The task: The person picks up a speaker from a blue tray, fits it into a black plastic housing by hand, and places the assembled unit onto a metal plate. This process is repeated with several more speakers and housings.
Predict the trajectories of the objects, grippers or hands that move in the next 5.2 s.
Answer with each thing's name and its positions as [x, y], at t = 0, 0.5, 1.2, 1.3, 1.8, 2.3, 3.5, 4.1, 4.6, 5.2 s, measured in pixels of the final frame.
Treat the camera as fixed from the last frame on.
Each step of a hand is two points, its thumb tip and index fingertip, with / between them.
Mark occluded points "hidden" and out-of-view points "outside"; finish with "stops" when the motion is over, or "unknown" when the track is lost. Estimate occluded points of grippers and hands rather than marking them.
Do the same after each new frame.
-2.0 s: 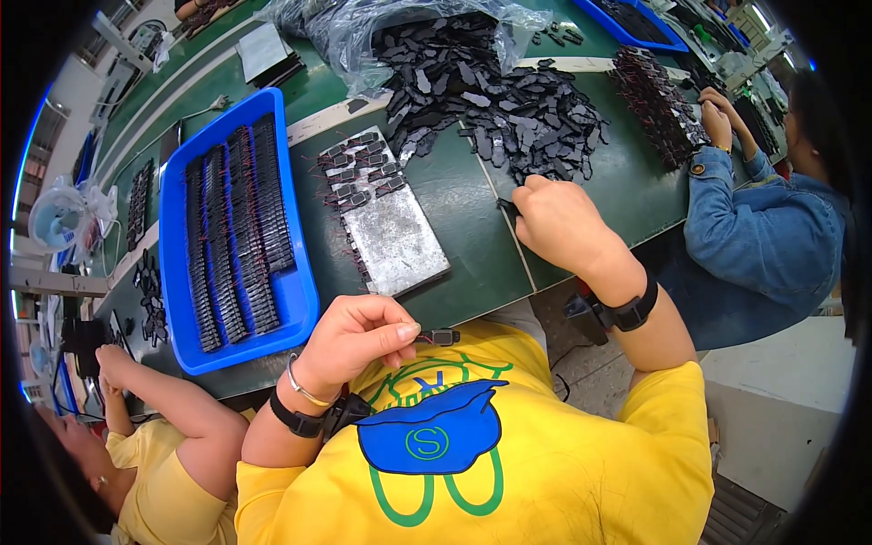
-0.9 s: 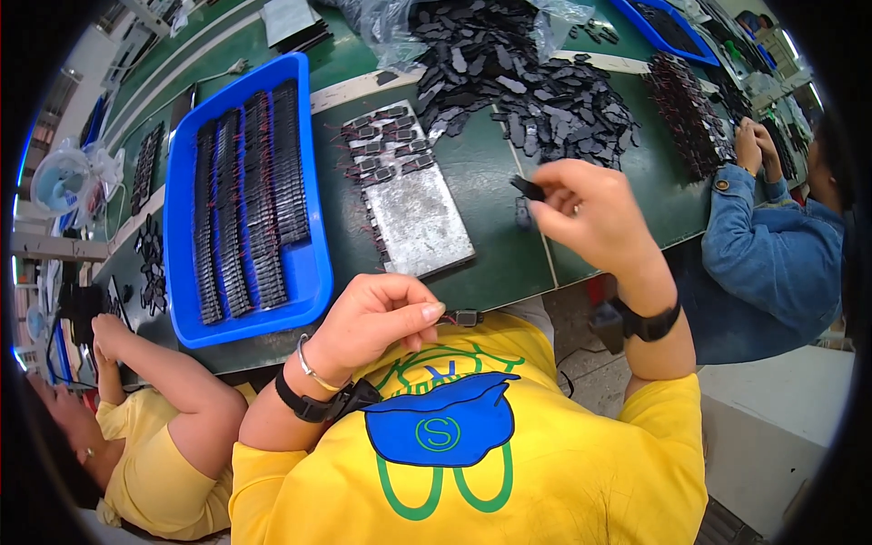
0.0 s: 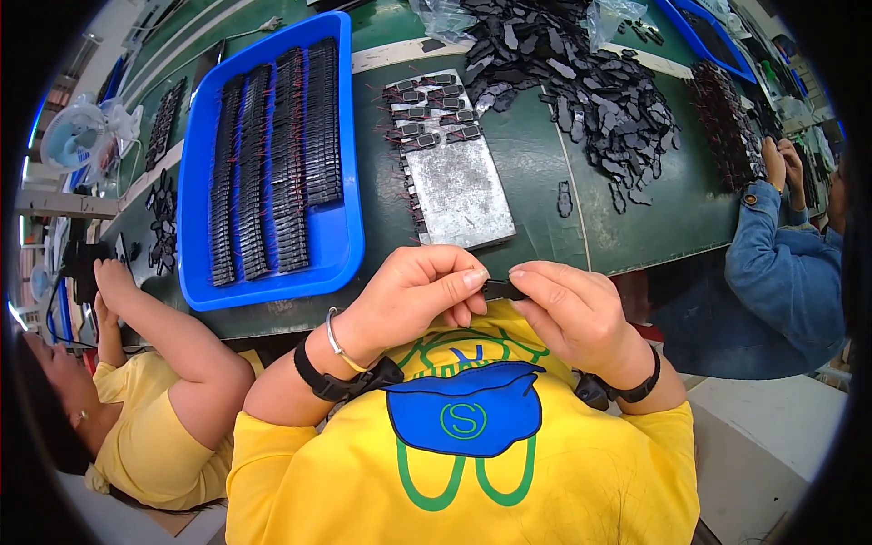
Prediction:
black plastic housing: [501, 289] [502, 289] [500, 300] [498, 299] [500, 301] [495, 294] [493, 298] [482, 299] [483, 300] [482, 288]
left hand: [475, 274]/[485, 284] [481, 292]/[486, 288] [480, 310]/[480, 296] [478, 309]/[479, 293] [482, 312]/[487, 293] [474, 303]/[478, 289] [471, 304]/[473, 290] [473, 309]/[469, 295] [472, 310]/[469, 291] [469, 298]/[474, 267]
right hand: [525, 301]/[521, 278] [523, 299]/[518, 277] [507, 310]/[512, 291] [506, 312]/[512, 293] [504, 312]/[509, 295] [497, 305]/[498, 281] [496, 312]/[496, 286] [496, 307]/[495, 288] [499, 309]/[495, 292] [492, 302]/[501, 292]

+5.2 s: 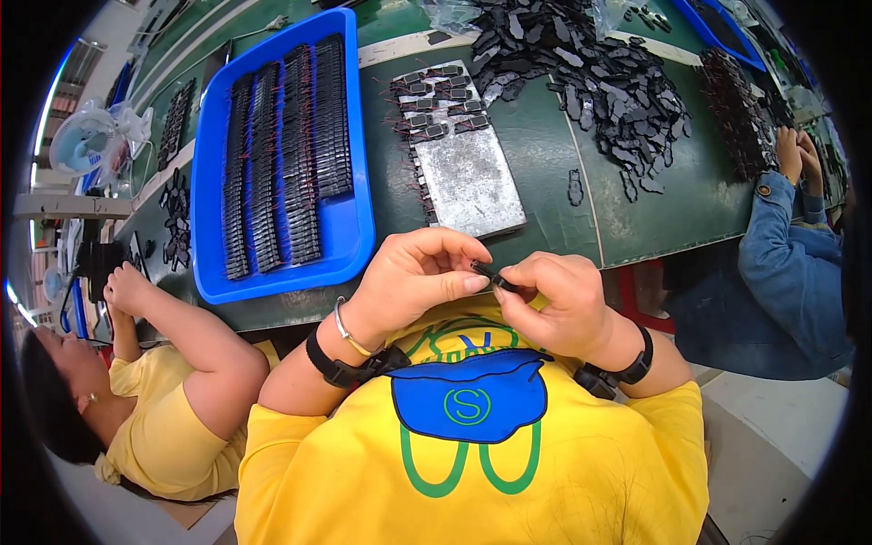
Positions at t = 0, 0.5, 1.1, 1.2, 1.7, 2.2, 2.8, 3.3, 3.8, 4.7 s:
black plastic housing: [493, 277] [491, 267] [496, 272] [495, 273] [491, 265] [488, 271] [486, 273] [486, 269] [490, 270] [491, 221]
left hand: [480, 287]/[485, 256] [479, 275]/[486, 245] [484, 276]/[497, 252] [486, 281]/[499, 257] [480, 273]/[484, 251] [480, 283]/[477, 258] [475, 271]/[479, 255] [482, 269]/[482, 255] [485, 281]/[487, 264] [457, 263]/[465, 243]
right hand: [503, 290]/[511, 280] [506, 277]/[512, 270] [506, 287]/[493, 269] [503, 290]/[488, 272] [497, 288]/[498, 260] [497, 292]/[499, 265] [499, 295]/[492, 266] [504, 294]/[493, 267] [506, 294]/[500, 274] [509, 244]/[505, 222]

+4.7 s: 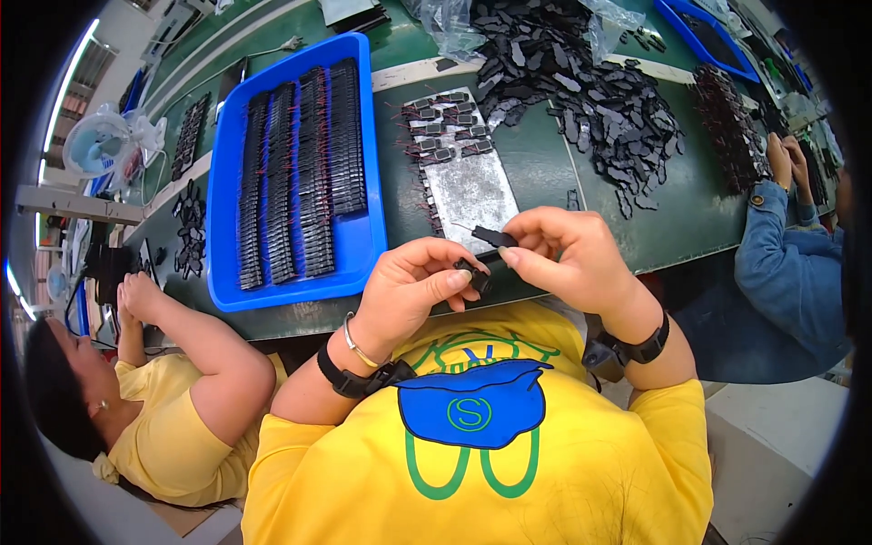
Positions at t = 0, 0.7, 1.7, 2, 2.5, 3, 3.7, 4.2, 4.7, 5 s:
small speaker with red and black wires: [478, 281] [511, 240] [520, 251] [520, 252] [524, 250] [523, 249] [505, 267] [507, 270] stops
black plastic housing: [493, 238] [468, 269] [478, 263] [476, 255] [470, 235] [466, 232] [460, 228] stops
left hand: [462, 278]/[469, 259] [450, 252]/[466, 240] [459, 257]/[467, 235] [460, 250]/[468, 233] [461, 237]/[463, 219] [476, 229]/[475, 210] [478, 249]/[481, 252] [475, 262]/[483, 249] [474, 262]/[480, 255] [474, 262]/[479, 257]
right hand: [510, 260]/[507, 239] [527, 230]/[502, 245] [536, 245]/[514, 258] [537, 245]/[515, 260] [541, 243]/[519, 259] [540, 240]/[517, 255] [515, 273]/[500, 262] [515, 272]/[503, 267] [511, 280]/[499, 270] [510, 279]/[500, 270]

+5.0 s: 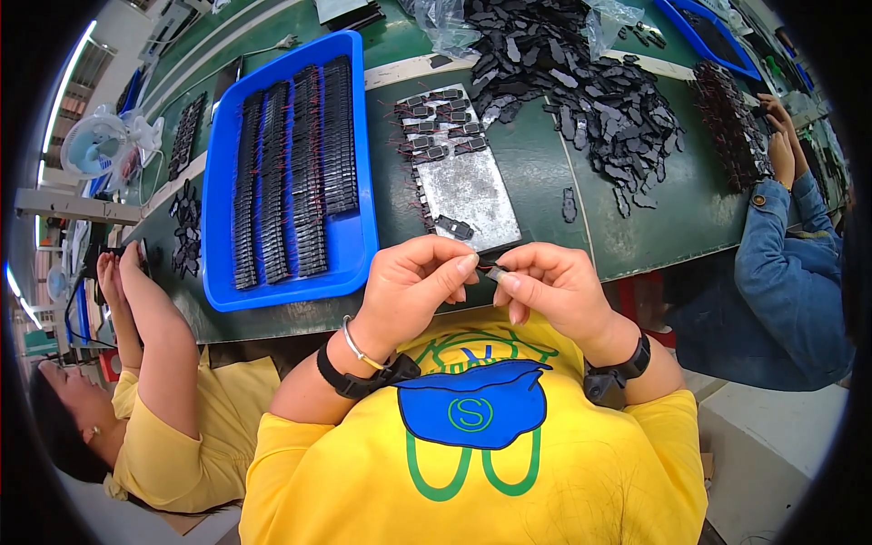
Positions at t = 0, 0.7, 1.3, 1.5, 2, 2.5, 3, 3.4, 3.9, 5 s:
left hand: [468, 262]/[473, 257] [462, 261]/[475, 262] [468, 268]/[475, 264] [465, 263]/[472, 264] [465, 262]/[474, 266] [481, 280]/[483, 273] [478, 280]/[483, 274] [478, 286]/[479, 281] [478, 286]/[478, 282] unknown

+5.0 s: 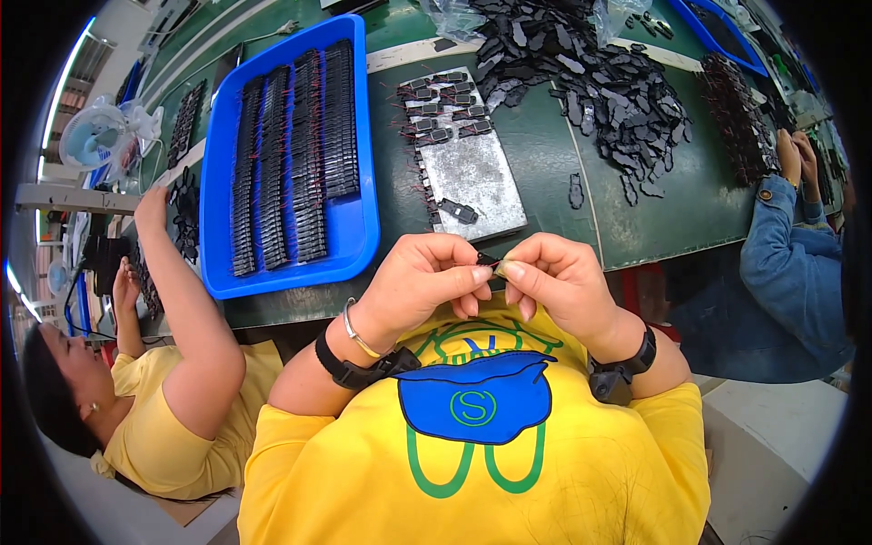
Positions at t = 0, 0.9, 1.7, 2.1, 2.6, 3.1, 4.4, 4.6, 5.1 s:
small speaker with red and black wires: [503, 268] [500, 266] [499, 282] [470, 293] [450, 306] [466, 297] [488, 283] stops
black plastic housing: [458, 211] [458, 211] [458, 211] [458, 211] [471, 236] [494, 220] [492, 275] [491, 276] [484, 279]
right hand: [510, 268]/[504, 271] [511, 259]/[505, 268] [508, 272]/[503, 283] [497, 250]/[499, 221] [489, 249]/[481, 225] [512, 232]/[503, 212] [509, 286]/[505, 257] [508, 287]/[505, 257] [504, 289]/[498, 260]

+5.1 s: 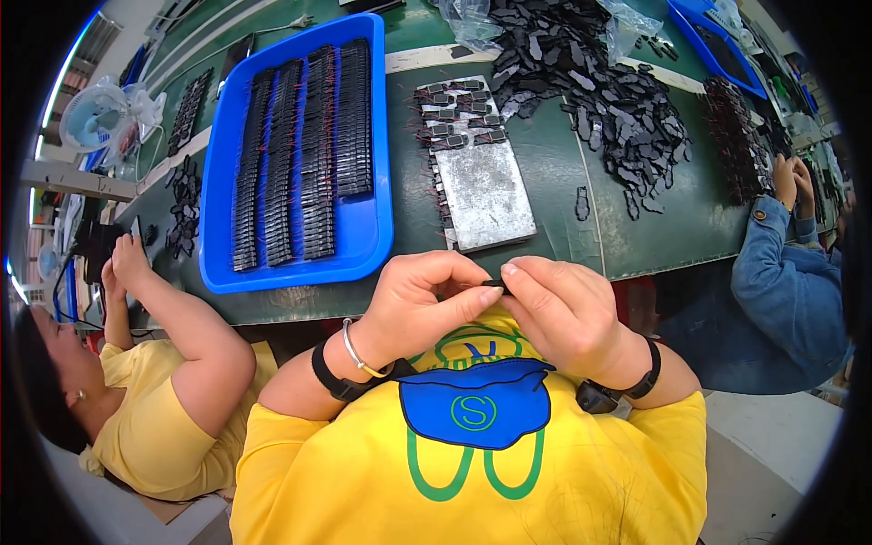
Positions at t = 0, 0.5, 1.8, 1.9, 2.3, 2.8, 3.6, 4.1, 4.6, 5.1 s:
black plastic housing: [496, 285] [500, 297] [499, 304] [500, 309] [509, 297] [508, 287] [507, 299] [513, 287] [505, 287] [501, 299]
left hand: [486, 299]/[488, 286] [481, 307]/[480, 294] [485, 310]/[486, 297] [485, 312]/[489, 299] [479, 300]/[489, 288] [482, 300]/[490, 275] [489, 303]/[493, 292] [484, 297]/[489, 275] [484, 299]/[485, 279] [493, 315]/[489, 298]
right hand: [513, 295]/[512, 267] [511, 310]/[508, 284] [513, 311]/[515, 297] [514, 315]/[515, 301] [514, 309]/[516, 284] [520, 300]/[515, 271] [511, 308]/[514, 289] [511, 296]/[514, 275] [514, 298]/[516, 278] [506, 306]/[510, 289]

